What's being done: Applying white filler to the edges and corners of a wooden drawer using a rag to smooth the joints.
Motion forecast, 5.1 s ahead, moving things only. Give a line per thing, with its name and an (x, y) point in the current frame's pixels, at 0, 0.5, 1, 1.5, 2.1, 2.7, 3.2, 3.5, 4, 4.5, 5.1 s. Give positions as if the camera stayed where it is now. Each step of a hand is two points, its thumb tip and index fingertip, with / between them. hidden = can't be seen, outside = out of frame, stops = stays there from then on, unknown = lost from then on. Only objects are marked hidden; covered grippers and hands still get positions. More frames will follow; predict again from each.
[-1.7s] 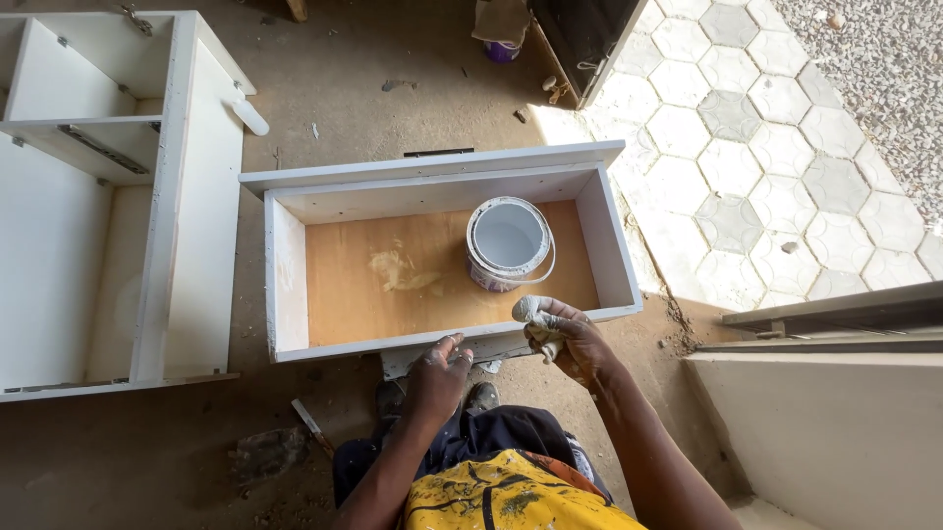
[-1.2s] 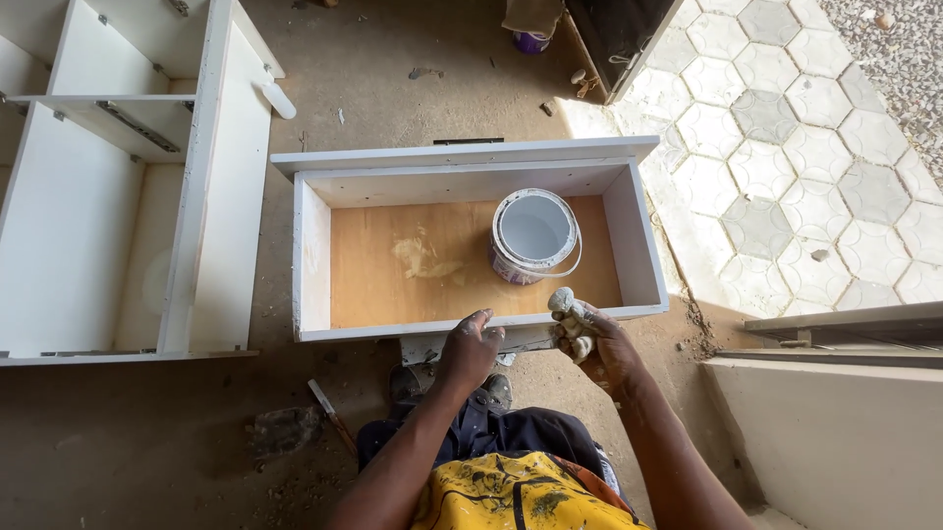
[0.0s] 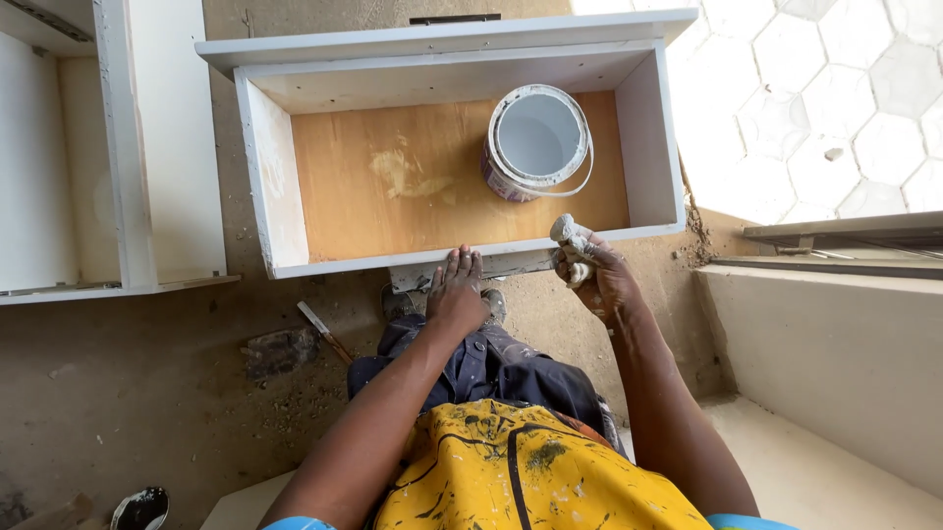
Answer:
paint-soaked white rag: (570, 244) (554, 245) (589, 252) (612, 251) (662, 231) (666, 235) (558, 253) (647, 241) (541, 258) (685, 236) (663, 229)
left hand: (490, 300)/(476, 255) (491, 292)/(476, 257) (492, 293)/(474, 258) (493, 296)/(477, 263) (507, 297)/(498, 267) (511, 293)/(492, 249) (502, 302)/(487, 254) (502, 306)/(488, 254) (492, 299)/(487, 253) (483, 300)/(485, 254) (483, 298)/(484, 252)
right hand: (573, 241)/(566, 231) (558, 239)/(552, 232) (590, 247)/(589, 243) (609, 244)/(613, 243) (655, 233)/(650, 229) (659, 240)/(659, 230) (556, 253)/(558, 244) (646, 245)/(643, 240) (538, 261)/(541, 248) (682, 246)/(679, 240) (657, 227)/(656, 226)

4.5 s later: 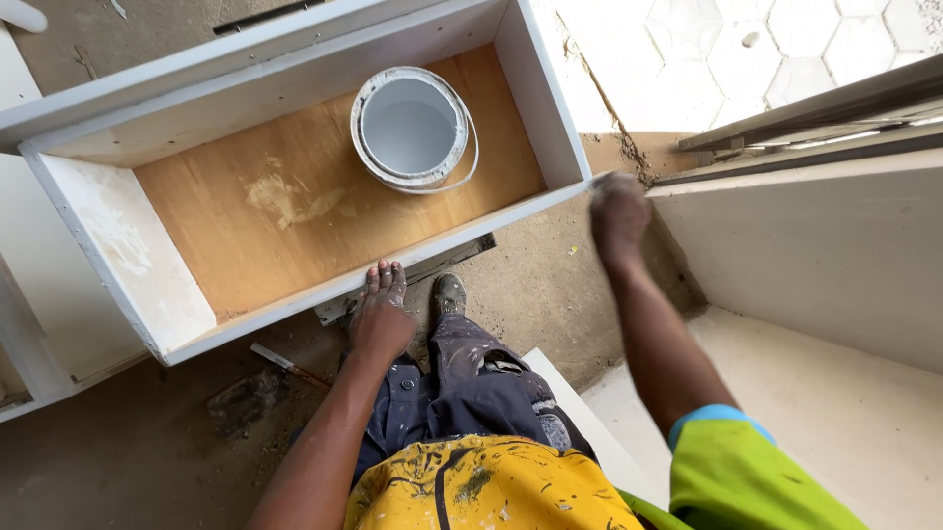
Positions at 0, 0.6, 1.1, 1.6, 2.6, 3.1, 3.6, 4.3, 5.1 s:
paint-soaked white rag: (603, 184) (573, 188) (419, 258) (368, 268) (385, 210) (400, 120) (401, 119) (401, 124) (410, 159)
left hand: (403, 319)/(395, 266) (402, 316)/(392, 265) (388, 315)/(389, 263) (309, 273)/(335, 269) (290, 243)/(304, 226) (328, 235)/(321, 214) (333, 239)/(329, 216) (334, 244)/(329, 220) (343, 242)/(341, 219)
right hand: (603, 196)/(598, 190) (565, 188)/(565, 187) (408, 259)/(409, 251) (370, 265)/(367, 240) (391, 207)/(390, 210) (396, 133)/(397, 115) (407, 128)/(408, 118) (399, 125)/(401, 129) (410, 158)/(406, 155)

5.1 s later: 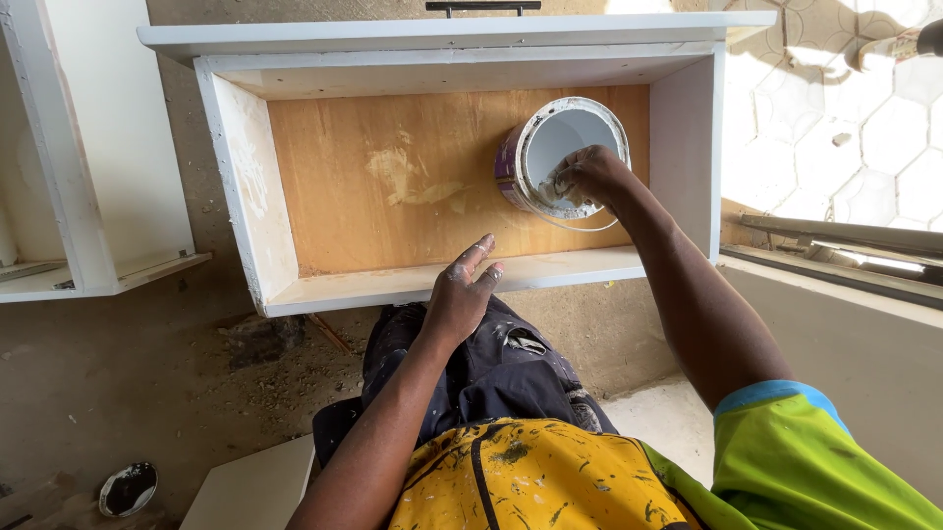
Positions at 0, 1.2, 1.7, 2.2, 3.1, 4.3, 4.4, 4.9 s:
paint-soaked white rag: (557, 188) (547, 269) (505, 289) (450, 293) (576, 282) (754, 272) (756, 276) (622, 286)
left hand: (499, 267)/(493, 237) (444, 303)/(440, 278) (362, 332)/(366, 307) (364, 330)/(374, 306) (504, 312)/(513, 292) (568, 298)/(574, 278) (564, 302)/(570, 283) (430, 298)/(436, 274)
right hand: (558, 188)/(553, 182) (559, 254)/(554, 262) (502, 292)/(508, 285) (447, 290)/(454, 289) (578, 284)/(581, 275) (745, 270)/(746, 265) (756, 273)/(758, 272) (625, 285)/(624, 280)

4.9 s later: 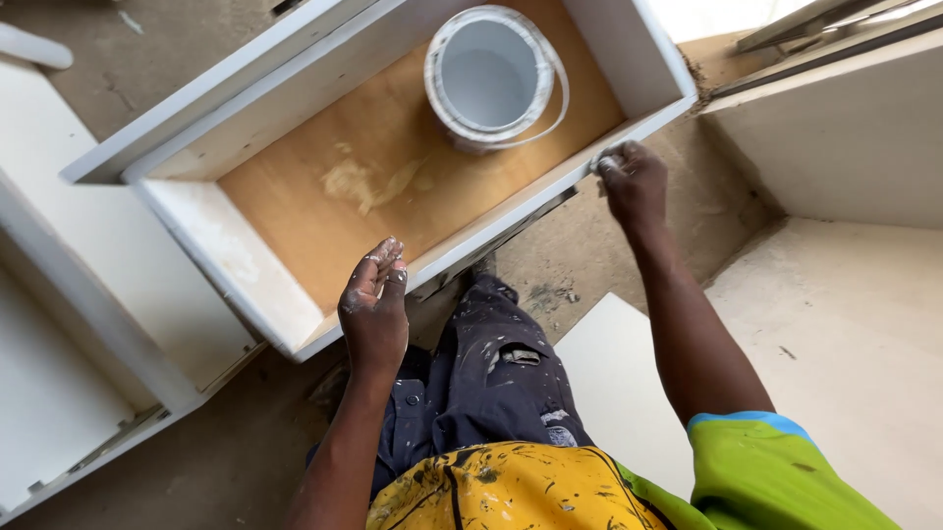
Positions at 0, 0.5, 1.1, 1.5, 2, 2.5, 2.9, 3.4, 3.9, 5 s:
paint-soaked white rag: (603, 166) (317, 360) (311, 359) (308, 359) (303, 359) (318, 339) (425, 277) (483, 66) (486, 84) (498, 102)
left hand: (399, 268)/(397, 244) (268, 385)/(263, 359) (247, 412)/(248, 387) (227, 409)/(228, 384) (202, 411)/(201, 387) (172, 423)/(175, 397) (214, 403)/(215, 378) (392, 248)/(384, 214) (395, 218)/(386, 194) (369, 257)/(364, 230)
right hand: (604, 163)/(602, 159) (316, 372)/(316, 360) (480, 222)/(482, 221) (432, 270)/(439, 273) (303, 374)/(299, 354) (315, 342)/(320, 338) (419, 273)/(431, 270) (476, 71)/(468, 59) (487, 75)/(492, 71) (488, 95)/(493, 101)

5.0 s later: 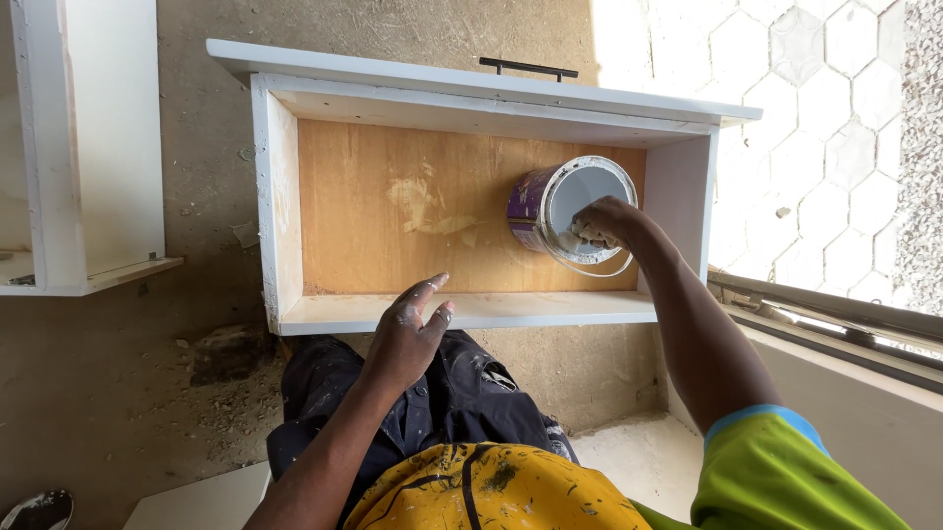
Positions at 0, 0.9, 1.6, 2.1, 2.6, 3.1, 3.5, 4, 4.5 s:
paint-soaked white rag: (581, 236) (596, 230) (592, 244) (511, 299) (333, 348) (372, 332) (327, 330) (271, 332) (457, 328)
left hand: (446, 306)/(447, 276) (396, 321)/(393, 292) (374, 332)/(372, 302) (249, 329)/(259, 303) (200, 349)/(212, 322) (175, 351)/(190, 324) (191, 343)/(208, 319) (189, 343)/(205, 321) (307, 353)/(320, 334)
right hand: (578, 227)/(575, 231) (604, 217)/(602, 227) (591, 243)/(595, 240) (516, 283)/(502, 289) (334, 355)/(343, 342) (369, 325)/(375, 326) (325, 325)/(339, 324) (261, 347)/(275, 330) (451, 321)/(460, 325)

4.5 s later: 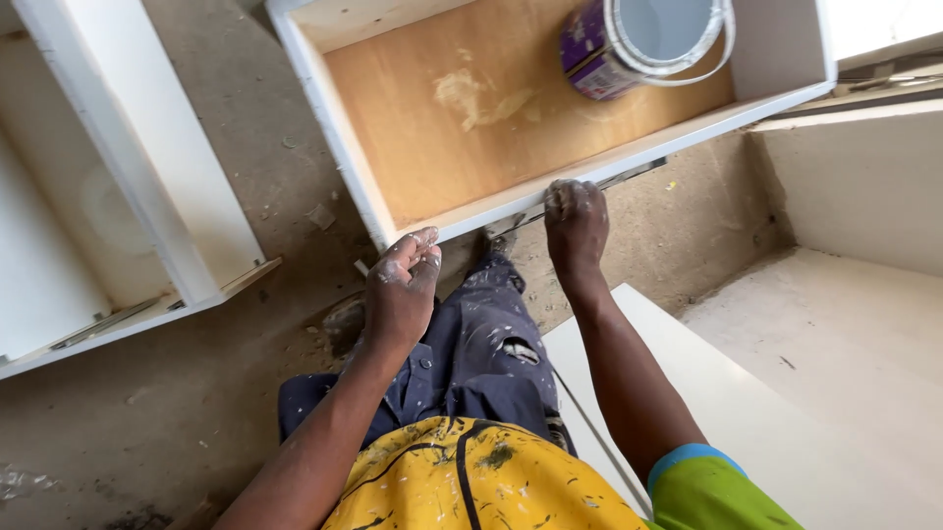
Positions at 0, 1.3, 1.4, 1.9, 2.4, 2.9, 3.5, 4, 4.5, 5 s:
paint-soaked white rag: (558, 197) (658, 197) (630, 220) (731, 224) (819, 107) outside (618, 13) (662, 16) (658, 40) (690, 14)
left hand: (433, 250)/(436, 231) (588, 212)/(581, 192) (572, 221)/(566, 201) (547, 261)/(547, 231) (718, 142)/(709, 122) (742, 114)/(710, 72) (700, 130)/(660, 96) (700, 129)/(662, 97) (717, 127)/(679, 95) (718, 121)/(677, 97)
right hand: (550, 192)/(560, 193) (656, 196)/(655, 190) (631, 218)/(630, 212) (737, 224)/(738, 211) (820, 110)/(823, 99) (668, 5)/(654, 6) (628, 15)/(626, 12) outside/(657, 5) (658, 23)/(659, 33) outside/(686, 11)

